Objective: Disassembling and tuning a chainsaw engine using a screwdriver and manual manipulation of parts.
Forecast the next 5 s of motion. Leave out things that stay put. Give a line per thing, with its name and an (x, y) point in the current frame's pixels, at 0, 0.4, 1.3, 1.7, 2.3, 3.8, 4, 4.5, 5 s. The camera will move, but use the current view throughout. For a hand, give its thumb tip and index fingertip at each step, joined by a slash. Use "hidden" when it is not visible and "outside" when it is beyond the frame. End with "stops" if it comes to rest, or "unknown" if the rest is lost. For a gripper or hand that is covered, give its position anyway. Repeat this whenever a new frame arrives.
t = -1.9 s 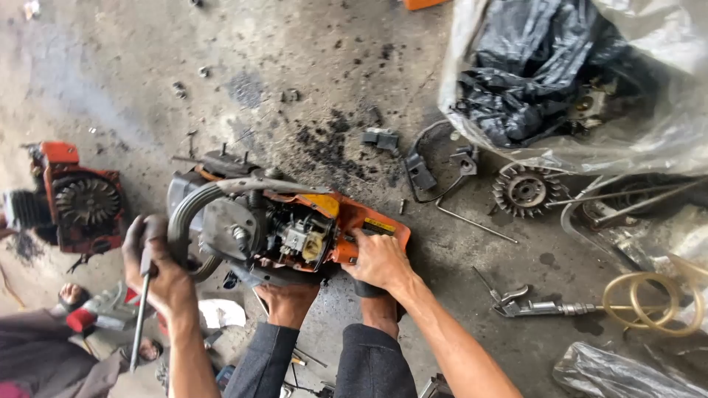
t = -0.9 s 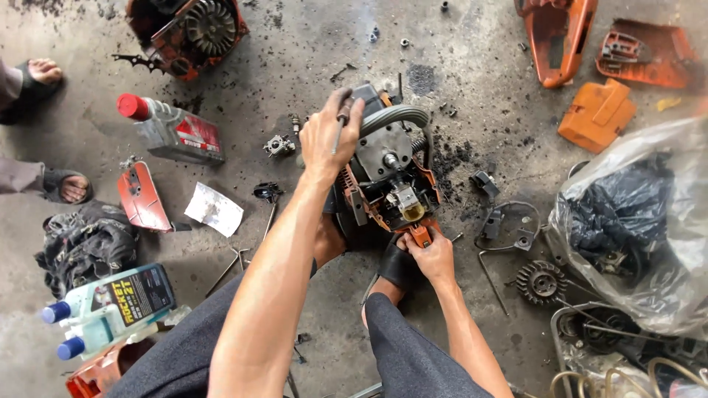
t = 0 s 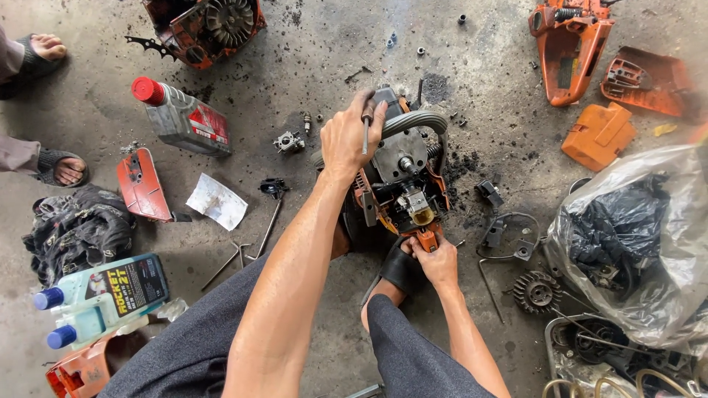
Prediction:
long screwdriver with dark handle: (366, 127) (365, 128) (366, 127) (363, 128) (365, 127) (356, 240) (353, 240) (355, 239) (357, 235)
left hand: (386, 105)/(377, 96) (386, 105)/(377, 95) (387, 105)/(376, 95) (384, 104)/(375, 94) (385, 103)/(376, 93) (343, 253)/(340, 240) (341, 255)/(339, 242) (342, 255)/(345, 238) (344, 252)/(345, 236)

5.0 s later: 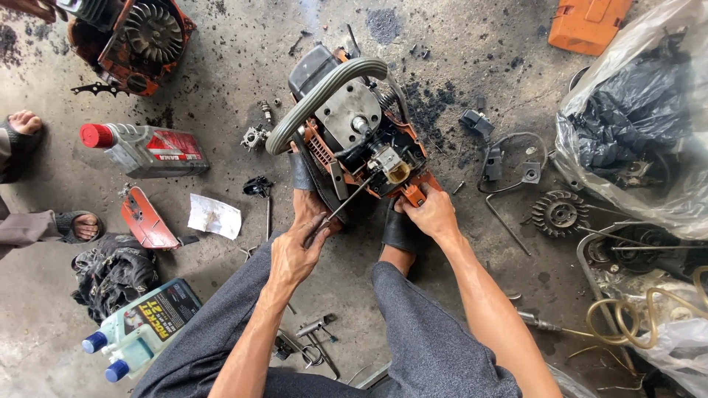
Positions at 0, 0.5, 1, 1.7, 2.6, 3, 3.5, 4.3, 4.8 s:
long screwdriver with dark handle: (336, 211) (335, 210) (331, 206) (332, 199) (339, 200) (327, 217) (271, 172) (274, 17) (289, 8)
left hand: (327, 231)/(325, 216) (326, 230)/(324, 214) (322, 228)/(321, 211) (322, 217)/(324, 204) (321, 221)/(333, 200) (317, 241)/(314, 224) (287, 164)/(284, 156) (281, 46)/(266, 34) (284, 51)/(272, 40)

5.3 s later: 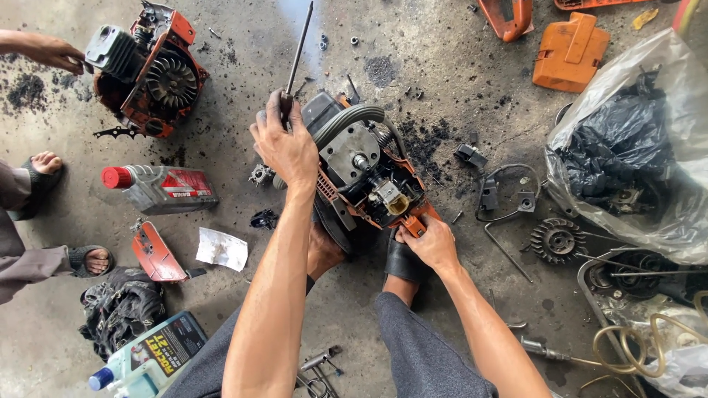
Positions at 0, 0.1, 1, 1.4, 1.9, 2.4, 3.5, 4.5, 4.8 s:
long screwdriver with dark handle: (295, 64) (286, 67) (338, 247) stops
left hand: (291, 102)/(280, 92) (288, 106)/(275, 92) (326, 269)/(328, 253) (324, 269)/(327, 250) (325, 268)/(328, 250) (327, 273)/(328, 255) stops

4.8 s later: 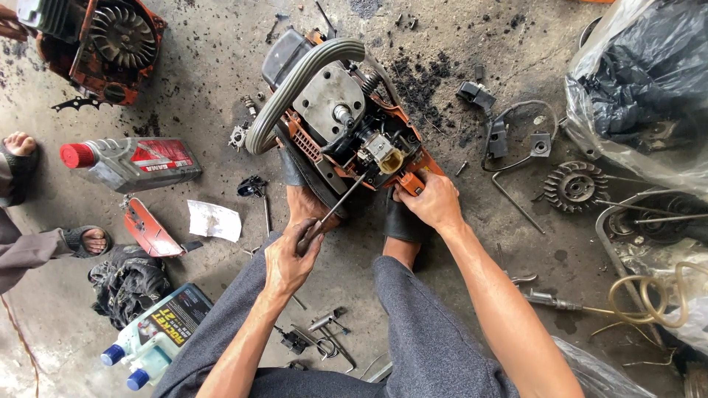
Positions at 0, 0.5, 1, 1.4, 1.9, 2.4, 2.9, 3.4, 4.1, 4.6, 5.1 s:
long screwdriver with dark handle: (329, 214) (329, 212) (327, 210) (329, 206) (332, 204) (328, 204) (327, 205) (329, 201) stops
left hand: (320, 237)/(314, 221) (319, 233)/(316, 223) (319, 231)/(317, 223) (319, 226)/(317, 217) (323, 221)/(321, 214) (317, 223)/(317, 215) (316, 225)/(316, 216) (318, 222)/(317, 214) stops

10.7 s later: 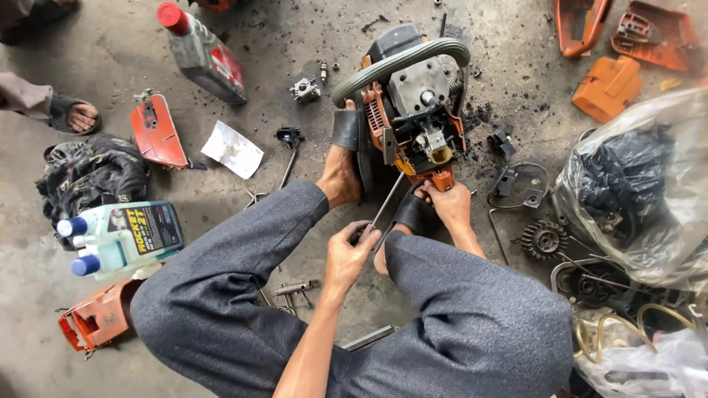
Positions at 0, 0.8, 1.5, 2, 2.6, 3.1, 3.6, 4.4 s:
long screwdriver with dark handle: (378, 214) (377, 168) (379, 164) (379, 164) (379, 164) (379, 164) (379, 164) (374, 172)
left hand: (379, 231)/(374, 223) (366, 182)/(363, 171) (367, 173)/(364, 168) (366, 174)/(363, 168) (367, 175)/(364, 167) (367, 173)/(364, 166) (367, 174)/(363, 167) (359, 185)/(357, 180)
right hand: (430, 184)/(436, 186) (397, 153)/(389, 157) (401, 152)/(393, 156) (401, 152)/(393, 157) (402, 152)/(393, 156) (401, 152)/(392, 157) (401, 152)/(392, 158) (395, 162)/(389, 165)

